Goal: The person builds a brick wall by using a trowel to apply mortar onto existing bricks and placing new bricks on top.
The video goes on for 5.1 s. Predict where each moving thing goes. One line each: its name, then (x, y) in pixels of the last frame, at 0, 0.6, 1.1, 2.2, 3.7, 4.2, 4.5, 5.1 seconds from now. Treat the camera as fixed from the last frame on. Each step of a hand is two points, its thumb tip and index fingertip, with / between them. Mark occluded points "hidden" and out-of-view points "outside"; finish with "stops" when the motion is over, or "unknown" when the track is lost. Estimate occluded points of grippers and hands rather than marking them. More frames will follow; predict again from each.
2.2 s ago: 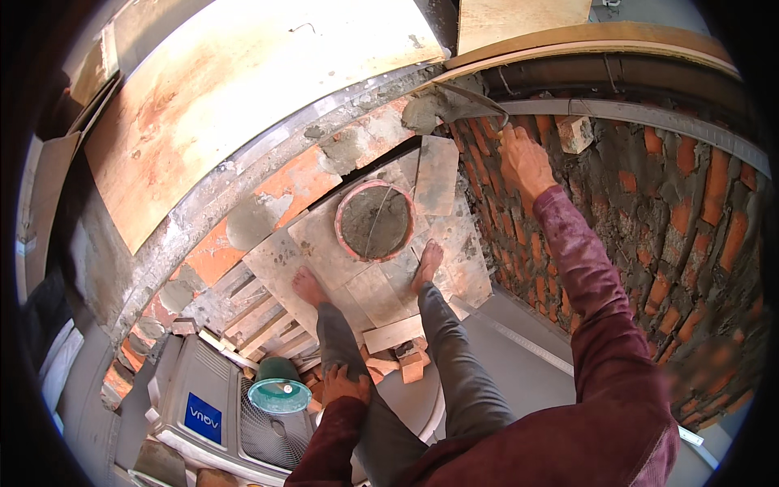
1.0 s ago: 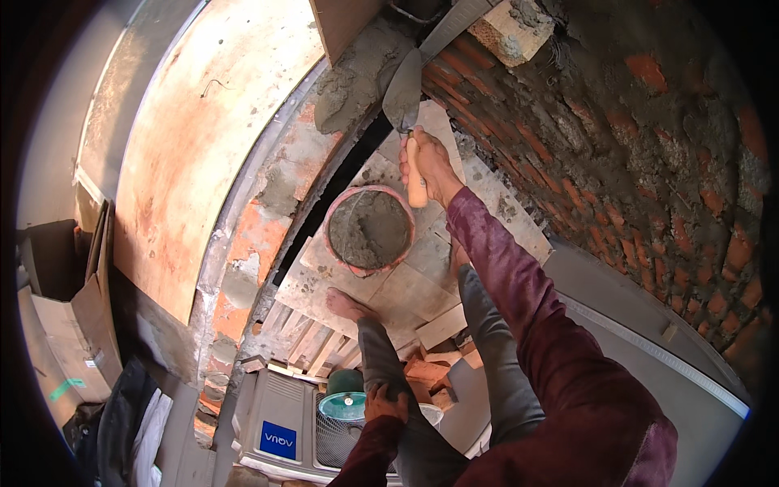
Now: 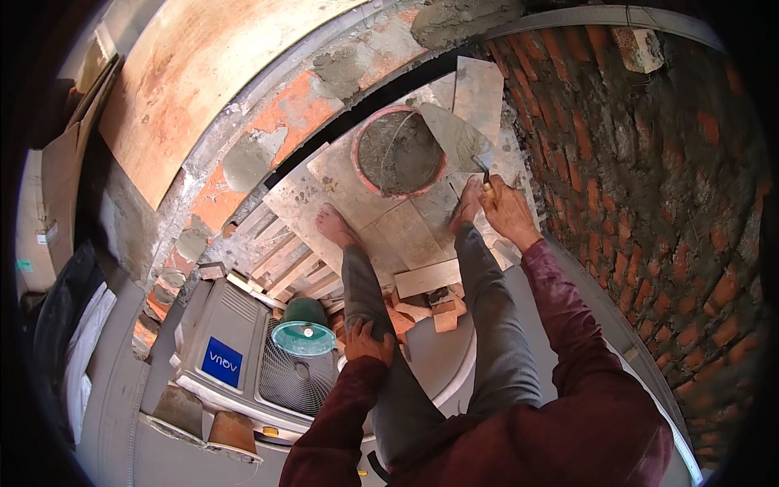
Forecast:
pointed steel trowel with wooden handle: (464, 146) (428, 157) (425, 179) (395, 81) (496, 17) (407, 95) (417, 114) (369, 109)
right hand: (484, 196)/(491, 186) (445, 181)/(443, 175) (428, 212)/(433, 208) (404, 135)/(395, 152) (528, 62)/(541, 69) (422, 135)/(426, 148) (444, 147)/(445, 170) (373, 134)/(362, 152)

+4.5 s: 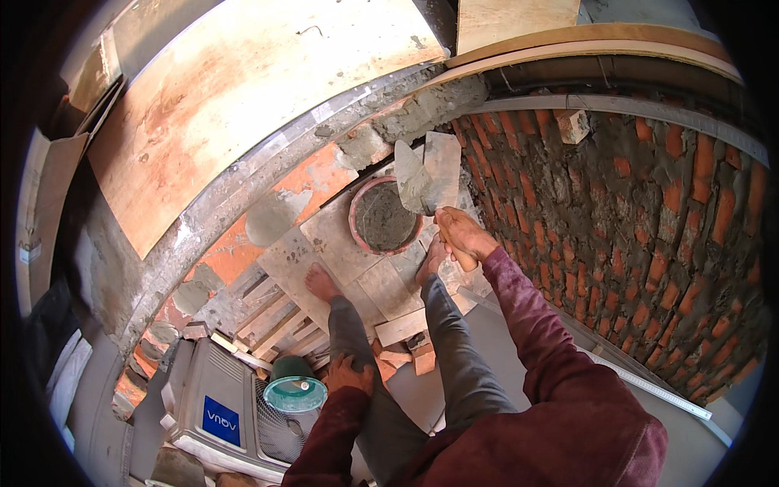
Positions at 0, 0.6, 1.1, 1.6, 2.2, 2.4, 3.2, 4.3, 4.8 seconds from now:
pointed steel trowel with wooden handle: (416, 186) (376, 182) (374, 171) (368, 183) (436, 120) (401, 79) hidden (312, 121) (318, 120)
left hand: (368, 368)/(351, 358) (370, 367)/(353, 357) (367, 367)/(351, 358) (371, 367)/(355, 357) (371, 361)/(353, 352) (372, 361)/(356, 350) (462, 290)/(460, 297) (464, 277)/(467, 276) (459, 276)/(465, 274)
right hand: (438, 210)/(438, 227) (381, 202)/(370, 217) (353, 199)/(361, 199) (377, 216)/(366, 226) (481, 159)/(478, 147) (441, 98)/(439, 90) (388, 95)/(393, 93) (352, 116)/(360, 114) (358, 118)/(359, 113)

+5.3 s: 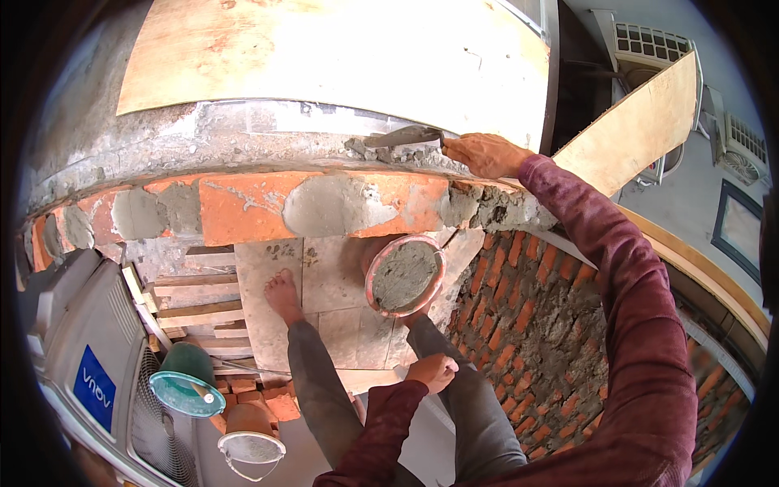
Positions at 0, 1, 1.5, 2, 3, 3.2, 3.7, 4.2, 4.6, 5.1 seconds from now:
pointed steel trowel with wooden handle: (408, 139) (479, 324) (465, 316) (456, 319) (444, 320) (442, 322) (438, 323) (440, 319) (540, 259) (481, 3)
large plywood sheet: (341, 51) (364, 50) (364, 52) (360, 71) (362, 67) (359, 61) (354, 69) (318, 71) (352, 70) (332, 62)
left hand: (454, 374)/(454, 372) (317, 102)/(360, 75) (323, 83)/(366, 82) (344, 120)/(384, 124) (307, 116)/(350, 117) (287, 114)/(332, 113) (312, 135)/(349, 136) (115, 144)/(77, 141) (147, 148)/(116, 139) (132, 152)/(95, 147)
right hand: (457, 156)/(459, 154) (457, 370)/(462, 369) (455, 363)/(457, 363) (450, 367)/(452, 365) (445, 369)/(446, 370) (443, 369)/(445, 369) (438, 369)/(440, 366) (439, 365)/(442, 365) (529, 343)/(539, 310) (500, 46)/(494, 25)

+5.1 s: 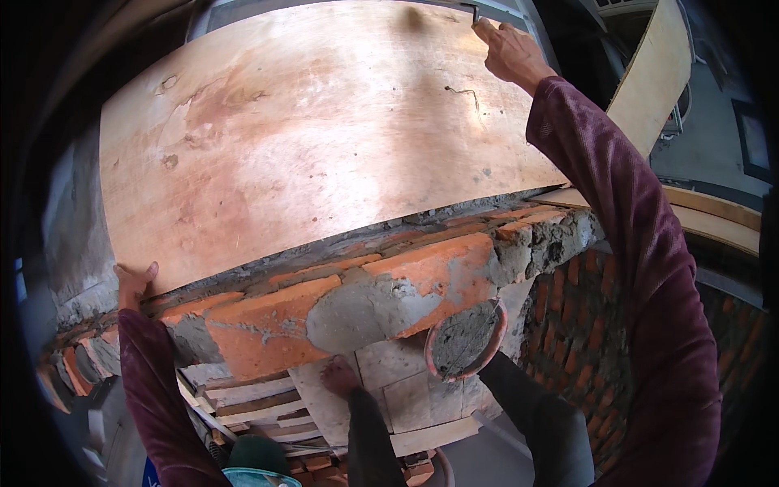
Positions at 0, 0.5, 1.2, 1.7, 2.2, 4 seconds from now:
pointed steel trowel with wooden handle: (459, 6) outside hidden hidden hidden (456, 356)
large plywood sheet: (329, 122) (329, 121) (347, 127) (345, 142) (325, 153) (375, 123)
left hand: (152, 264)/(115, 263) (165, 260)/(126, 254) (147, 255)/(138, 265) (137, 262)/(123, 269) (123, 249)/(95, 246) outside
right hand: (500, 50)/(483, 28) (486, 31)/(471, 14) (469, 19)/(480, 22) (467, 30)/(474, 31) (465, 18)/(463, 22) (459, 383)/(457, 371)

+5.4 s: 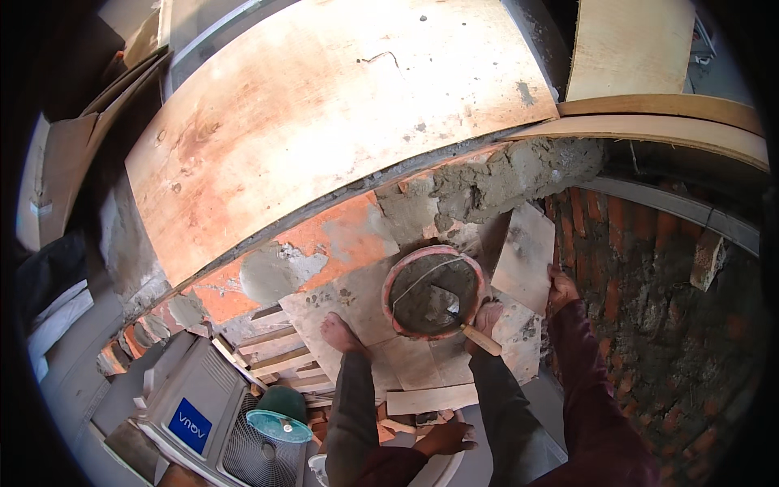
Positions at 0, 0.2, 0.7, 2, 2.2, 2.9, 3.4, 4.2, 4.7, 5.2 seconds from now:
pointed steel trowel with wooden handle: (448, 309) (448, 309) (448, 309) (448, 309) (448, 309) (439, 309) (454, 311) (515, 203) (506, 346) (463, 337)
short mortar-stained board with cut corner: (525, 258) (558, 323) (557, 168) (367, 142) stops
long narrow plywood strip: (432, 398) (432, 398) (432, 398) (432, 398) (432, 398) (432, 398) (432, 398) (432, 398) (451, 410) (471, 399)
left hand: (475, 446)/(469, 438) (484, 442)/(478, 435) (493, 429)/(487, 422) (507, 437)/(496, 431) (507, 443)/(489, 440) (498, 445)/(483, 441) (444, 435)/(436, 427) (418, 451)/(404, 442) (392, 427)/(390, 424) (393, 393)/(383, 391)
right hand: (548, 265)/(545, 260) (578, 321)/(578, 316) (684, 202)/(675, 185) (481, 315)/(491, 307) (477, 336)/(494, 323) (447, 342)/(449, 333) (471, 339)/(469, 332) (561, 234)/(559, 221) (554, 381)/(559, 364) (525, 365)/(526, 338)

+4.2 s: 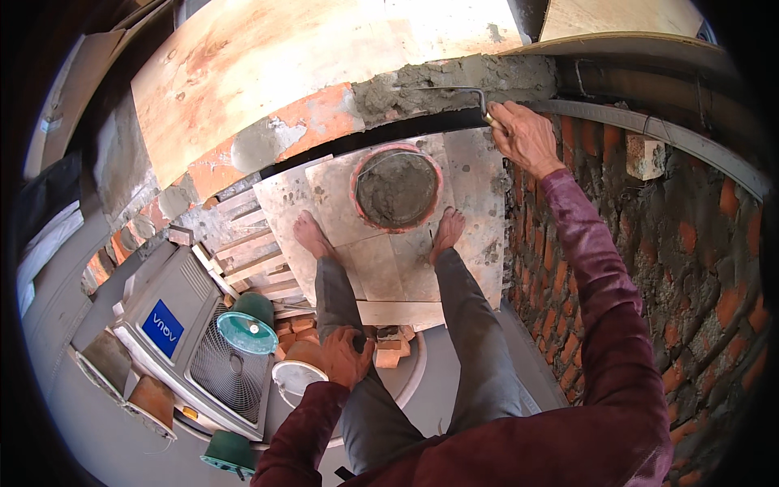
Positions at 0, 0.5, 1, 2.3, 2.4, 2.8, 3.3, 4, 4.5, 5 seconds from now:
pointed steel trowel with wooden handle: (453, 91) (454, 206) (419, 213) (418, 192) stops
short mortar-stained board with cut corner: (347, 51) (347, 51) (347, 51) (347, 51) (347, 51) (348, 62) (320, 9) outside outside (204, 106)
long narrow plywood strip: (400, 314) (408, 323) (428, 315) (197, 64) (201, 68) (208, 73) (276, 61) (382, 85) (371, 83) (179, 162)
left hand: (369, 341)/(356, 333) (352, 339)/(350, 337) (355, 306)/(346, 304) (123, 168)/(132, 160) (130, 170)/(139, 162) (138, 184)/(147, 178) (178, 118)/(186, 115) (290, 89)/(289, 99) (282, 104)/(265, 111) (426, 280)/(421, 277)
right hand: (497, 125)/(495, 113) (496, 261)/(501, 246) (470, 249)/(471, 226) (357, 29)/(342, 23) (356, 27)/(339, 19) (356, 43)/(346, 30) outside outside outside (199, 84)/(193, 80)

